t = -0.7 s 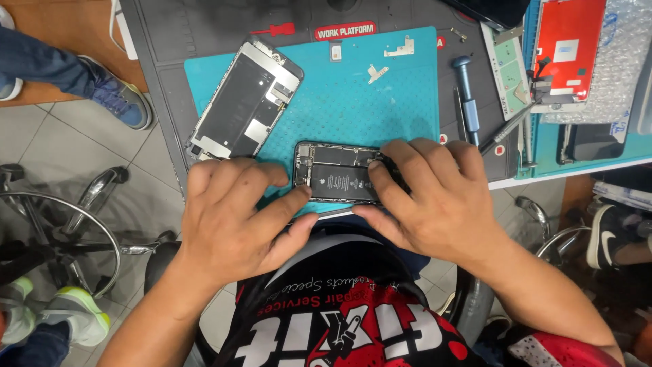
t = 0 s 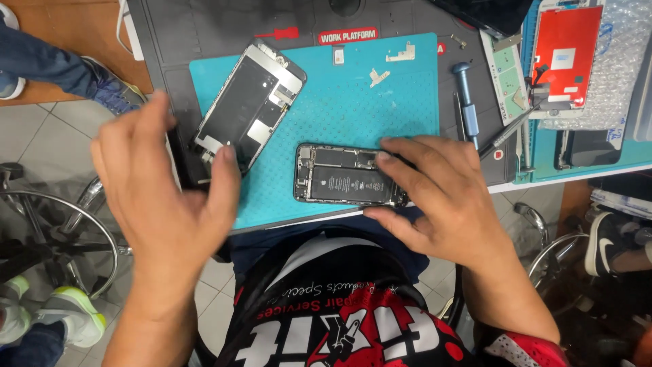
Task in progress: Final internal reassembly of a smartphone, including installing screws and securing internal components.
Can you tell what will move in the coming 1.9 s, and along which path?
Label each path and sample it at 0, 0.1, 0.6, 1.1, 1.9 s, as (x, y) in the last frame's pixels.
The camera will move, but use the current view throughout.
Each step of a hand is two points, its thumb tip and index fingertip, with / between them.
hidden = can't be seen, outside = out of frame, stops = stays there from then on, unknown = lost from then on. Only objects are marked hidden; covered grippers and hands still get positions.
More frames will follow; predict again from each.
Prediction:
detached smartphone screen assembly: (250, 106) (250, 106) (251, 107) (262, 116) (340, 155)
left hand: (232, 154)/(178, 105) (236, 146)/(187, 103) (261, 166)/(190, 110) (275, 184)/(235, 135) (290, 162)/(303, 150)
right hand: (363, 211)/(381, 163) (363, 210)/(381, 164) (360, 206)/(370, 164) (358, 206)/(369, 163) (413, 177)/(430, 155)

